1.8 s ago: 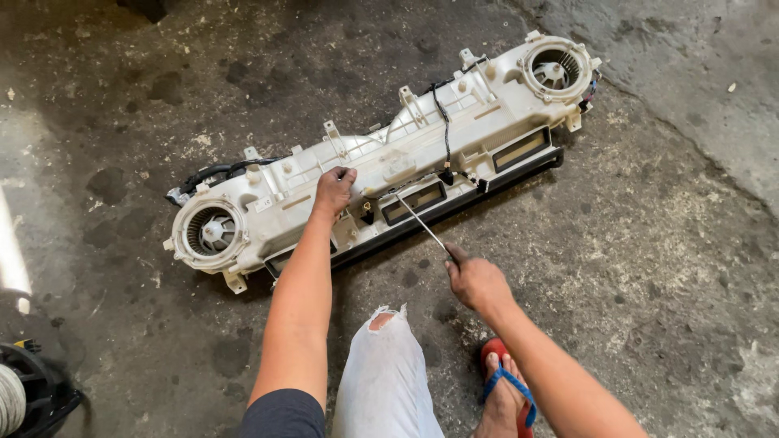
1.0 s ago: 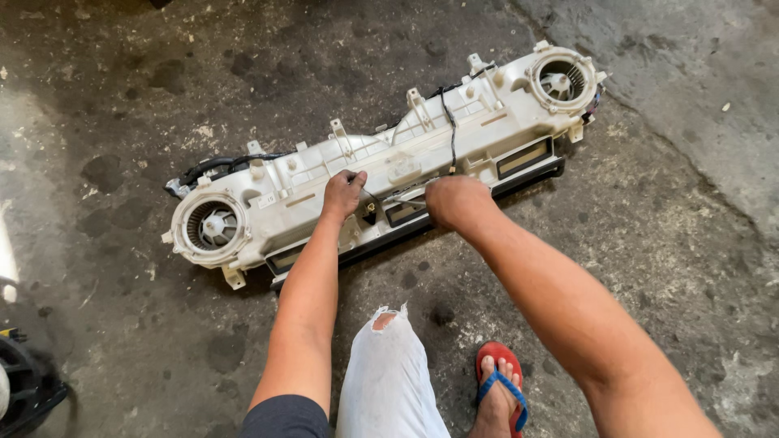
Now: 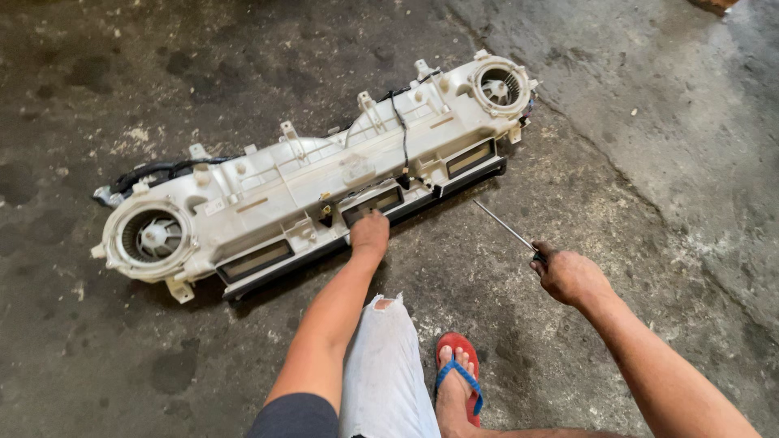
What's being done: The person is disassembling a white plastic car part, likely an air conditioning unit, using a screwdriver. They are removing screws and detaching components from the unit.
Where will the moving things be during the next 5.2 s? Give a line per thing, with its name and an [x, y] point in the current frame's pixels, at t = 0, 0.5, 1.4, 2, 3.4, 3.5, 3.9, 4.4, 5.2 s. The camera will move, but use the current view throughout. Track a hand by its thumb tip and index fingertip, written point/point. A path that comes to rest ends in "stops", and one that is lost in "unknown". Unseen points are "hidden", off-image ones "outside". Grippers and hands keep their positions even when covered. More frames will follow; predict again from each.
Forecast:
long screwdriver with black and blue handle: [523, 241] [436, 235] [387, 219] [391, 255] [382, 276] [377, 277] [439, 243] [433, 225] [434, 248]
thin black wire harness with connector: [405, 142] [405, 142] [405, 142] [405, 142] [405, 142] [405, 142] [410, 164] [416, 169] [420, 159]
left hand: [378, 220]/[374, 217] [380, 226]/[380, 229] [328, 229]/[323, 225] [342, 208]/[336, 213] [336, 192]/[329, 210] [332, 191]/[329, 207] [360, 193]/[340, 175] [365, 196]/[373, 182] [366, 207]/[365, 210]
right hand: [531, 261]/[534, 243] [451, 257]/[450, 235] [411, 217]/[420, 220] [421, 276]/[404, 252] [394, 322]/[394, 283] [384, 315]/[389, 282] [455, 275]/[452, 248] [451, 238]/[460, 247] [459, 274]/[449, 254]

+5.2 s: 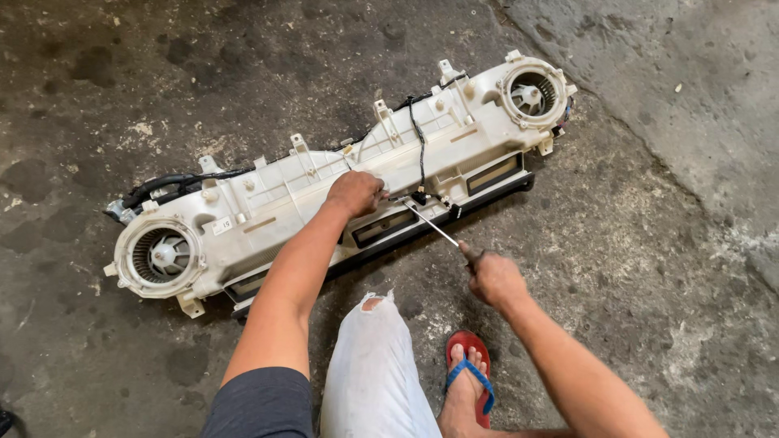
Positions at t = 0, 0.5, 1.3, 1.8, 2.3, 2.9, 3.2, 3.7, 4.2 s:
long screwdriver with black and blue handle: [448, 237] [428, 242] [422, 262] [508, 226] [668, 226] [472, 166] [446, 153] [433, 192] [448, 186]
thin black wire harness with connector: [422, 161] [419, 156] [411, 131] [389, 158] [398, 168] [399, 157] [391, 158] [381, 187] [387, 185]
left hand: [378, 195]/[377, 197] [385, 181]/[376, 183] [421, 130]/[414, 142] [318, 135]/[318, 132] [336, 166]/[345, 172] [406, 160]/[384, 163] [395, 169]/[376, 165] [381, 188]/[370, 184] [387, 188]/[375, 187]
right hand: [473, 264]/[463, 244] [438, 276]/[439, 247] [427, 293]/[430, 261] [523, 257]/[518, 231] [671, 259]/[682, 231] [495, 192]/[485, 170] [479, 169]/[466, 164] [458, 209]/[448, 189] [475, 206]/[466, 189]

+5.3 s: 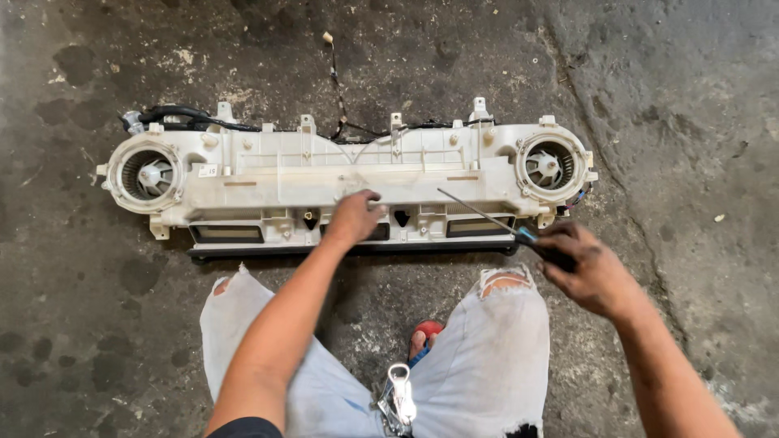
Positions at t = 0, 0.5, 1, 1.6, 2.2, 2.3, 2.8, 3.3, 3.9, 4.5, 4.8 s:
long screwdriver with black and blue handle: [505, 227] [416, 196] [422, 197] [420, 196] [413, 192] [407, 189] [407, 183] stops
left hand: [384, 208]/[378, 197] [407, 210]/[411, 197] [404, 214]/[415, 199] [405, 216]/[414, 199] [412, 199]/[416, 187] [411, 197]/[410, 189] [415, 193]/[407, 185] [414, 189]/[416, 173] [410, 186]/[414, 168] [409, 191]/[408, 182] [418, 188]/[411, 182]
right hand: [538, 267]/[535, 238] [414, 202]/[417, 185] [421, 198]/[421, 185] [417, 192]/[432, 181] [415, 188]/[424, 174] [414, 190]/[415, 172] [418, 192]/[409, 164] [421, 186]/[423, 161] [416, 178]/[420, 160] [410, 188]/[410, 162] [419, 191]/[411, 168]

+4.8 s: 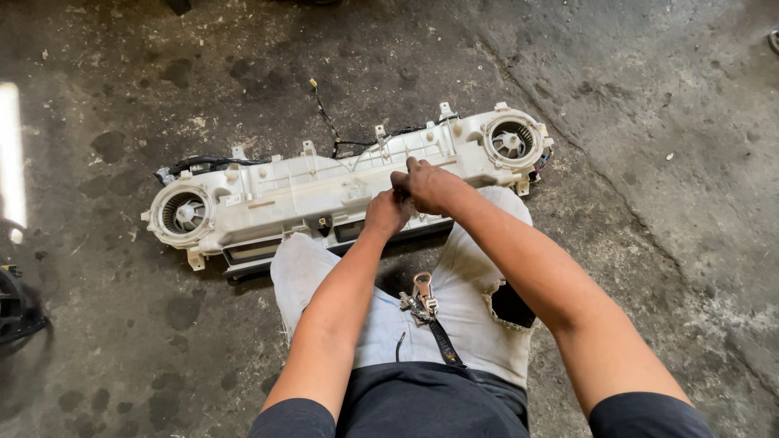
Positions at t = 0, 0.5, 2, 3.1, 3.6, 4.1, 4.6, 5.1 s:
long screwdriver with black and blue handle: [402, 192] [401, 192] [404, 194] [421, 185] [446, 211] [421, 211] stops
left hand: [412, 199]/[405, 195] [401, 201]/[401, 188] [404, 202]/[403, 188] [385, 205]/[386, 211] [394, 195]/[398, 216] [397, 202]/[406, 210] [419, 216]/[420, 213] [415, 216]/[417, 214]
right hand: [414, 198]/[402, 180] [404, 195]/[403, 172] [412, 200]/[407, 173] [436, 197]/[424, 179] [476, 223]/[456, 213] [438, 223]/[425, 200] [432, 225]/[419, 203] [428, 224]/[417, 199]

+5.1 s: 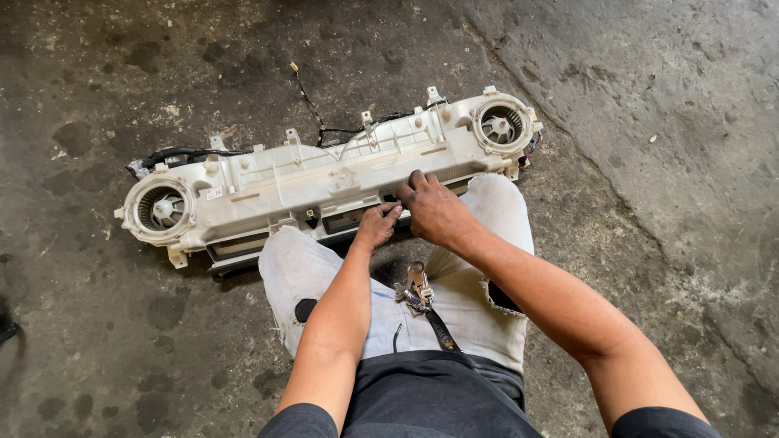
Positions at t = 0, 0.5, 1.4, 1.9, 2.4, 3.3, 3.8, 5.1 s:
right hand: [417, 213]/[405, 188] [418, 215]/[404, 194] [401, 217]/[391, 180] [402, 207]/[401, 186] [396, 216]/[398, 188] [393, 221]/[400, 188] [400, 217]/[396, 187] [393, 205]/[406, 185]

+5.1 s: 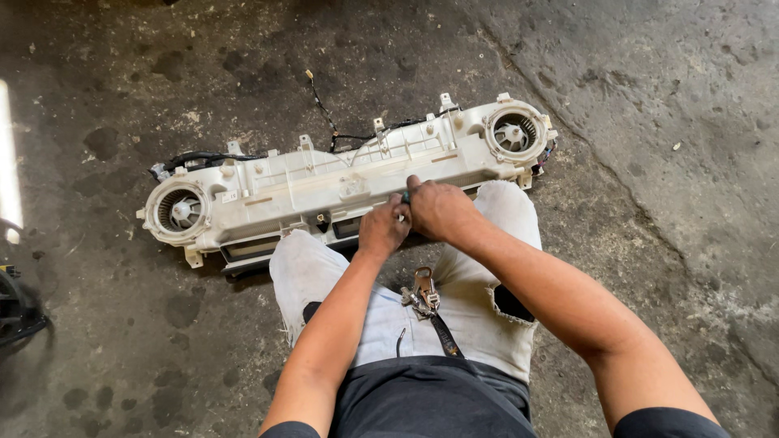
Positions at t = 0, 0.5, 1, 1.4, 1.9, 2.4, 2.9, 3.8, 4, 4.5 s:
long screwdriver with black and blue handle: [405, 200] [412, 208] [426, 230] [435, 215] [530, 186] [581, 235] [641, 270] [499, 282] stops
white plastic twin-blower air conditioning unit: [347, 189] [347, 189] [347, 189] [347, 189] [347, 189] [349, 192] [341, 164] [337, 148] [342, 151] [350, 197]
left hand: [405, 216]/[402, 202] [395, 228]/[399, 218] [417, 233]/[413, 229] [414, 218]/[407, 216] [419, 221]/[418, 216] [429, 238]/[428, 229] [406, 190]/[405, 194] [387, 179]/[383, 172] [390, 192]/[384, 181] [386, 227]/[386, 230]
right hand: [404, 210]/[417, 191] [413, 214]/[422, 189] [436, 249]/[435, 225] [450, 221]/[458, 208] [564, 192]/[577, 171] [624, 246]/[638, 229] [698, 288]/[715, 283] [505, 282]/[502, 270] [424, 234]/[414, 217] [413, 251]/[413, 251]

